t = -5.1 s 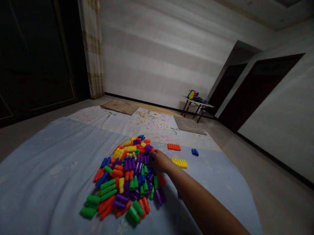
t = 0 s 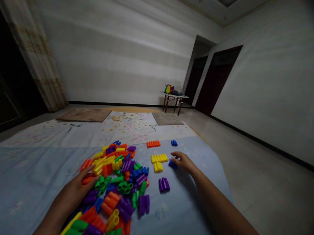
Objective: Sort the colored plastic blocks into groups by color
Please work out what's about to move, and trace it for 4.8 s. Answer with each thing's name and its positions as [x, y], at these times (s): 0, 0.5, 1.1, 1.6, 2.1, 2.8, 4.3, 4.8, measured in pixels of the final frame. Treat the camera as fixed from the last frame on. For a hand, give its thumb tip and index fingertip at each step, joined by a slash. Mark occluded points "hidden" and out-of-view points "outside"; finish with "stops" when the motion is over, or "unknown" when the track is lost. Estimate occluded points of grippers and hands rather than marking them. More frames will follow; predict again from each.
blue three-tube block: [173, 164] [177, 159] [178, 150] stops
blue two-tube block: hidden hidden hidden [141, 180] [139, 174] [139, 183] [181, 160] [185, 150]
left hand: [98, 177]/[95, 168] [97, 176]/[95, 167] [97, 176]/[94, 167] [98, 175]/[95, 167] [98, 175]/[95, 167] [112, 177]/[113, 163] [130, 179]/[130, 175] unknown
right hand: [172, 160]/[171, 155] [178, 163]/[176, 156] [178, 154]/[178, 148] [160, 165]/[157, 160] [138, 181]/[135, 172] [145, 187]/[137, 175] [182, 164]/[182, 158] [186, 151]/[185, 148]

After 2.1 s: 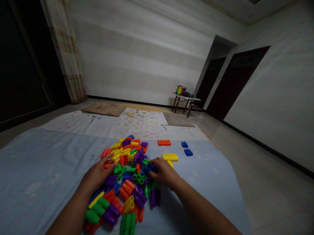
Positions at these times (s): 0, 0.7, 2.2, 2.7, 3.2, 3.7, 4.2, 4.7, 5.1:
blue two-tube block: [152, 168] [153, 175] [191, 161] [195, 152] stops
left hand: [116, 162]/[113, 155] [130, 165]/[130, 153] [145, 170]/[144, 167] unknown
right hand: [151, 173]/[148, 165] [158, 180]/[152, 167] [192, 166]/[192, 160] [196, 153]/[196, 151] [198, 152]/[197, 151] [196, 160]/[195, 158] [197, 161]/[194, 157] [197, 161]/[193, 156] [195, 163]/[190, 159]

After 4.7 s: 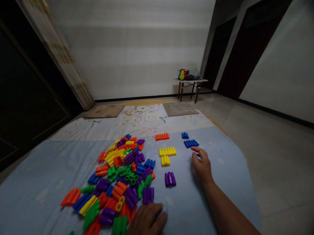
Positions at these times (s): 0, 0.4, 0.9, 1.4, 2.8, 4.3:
blue two-tube block: hidden hidden hidden hidden [137, 172] [146, 162]
left hand: [159, 226]/[165, 216] [155, 227]/[167, 212] [148, 187]/[153, 182] [144, 170]/[147, 166] [142, 193]/[146, 188] [141, 191]/[143, 188]
right hand: [195, 153]/[192, 148] [193, 156]/[189, 152] [191, 157]/[186, 154] [190, 158]/[186, 155] [173, 163]/[169, 159] [145, 165]/[144, 159]

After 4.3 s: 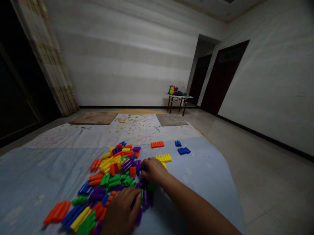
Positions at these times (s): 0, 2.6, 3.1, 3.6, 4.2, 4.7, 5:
blue two-tube block: [145, 168] [184, 143] stops
blue three-tube block: [150, 168] [150, 168] [150, 168] [151, 164] [177, 147] [179, 149] [179, 151]
right hand: [144, 171]/[142, 166] [187, 143]/[185, 138] [192, 155]/[190, 152] [198, 155]/[196, 153] stops

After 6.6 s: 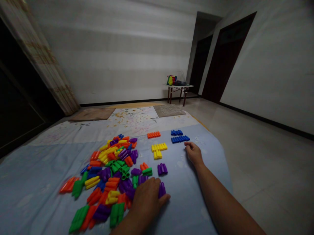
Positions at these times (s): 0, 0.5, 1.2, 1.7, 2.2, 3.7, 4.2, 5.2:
purple two-tube block: [161, 190] [165, 185] stops
green two-tube block: [147, 172] [147, 172] [147, 172] [145, 174] [144, 184] [180, 149] stops
left hand: [166, 196]/[162, 187] [166, 193]/[166, 182] [144, 179]/[146, 168] [139, 181]/[145, 175] [148, 187]/[143, 178] [183, 157]/[177, 148] [133, 165]/[133, 163] [109, 166]/[110, 164]
right hand: [187, 146]/[184, 144] [187, 146]/[184, 144] [187, 147]/[184, 144] [187, 147]/[184, 144] [187, 147]/[184, 145] [197, 143]/[195, 141] [186, 147]/[186, 145] [187, 145]/[187, 143]

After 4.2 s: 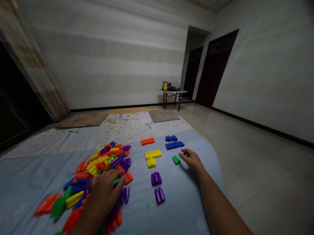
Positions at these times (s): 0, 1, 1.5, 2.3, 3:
green two-tube block: hidden [103, 180] [105, 181] [107, 182] [170, 154]
left hand: [125, 176]/[125, 174] [98, 178]/[99, 175] unknown

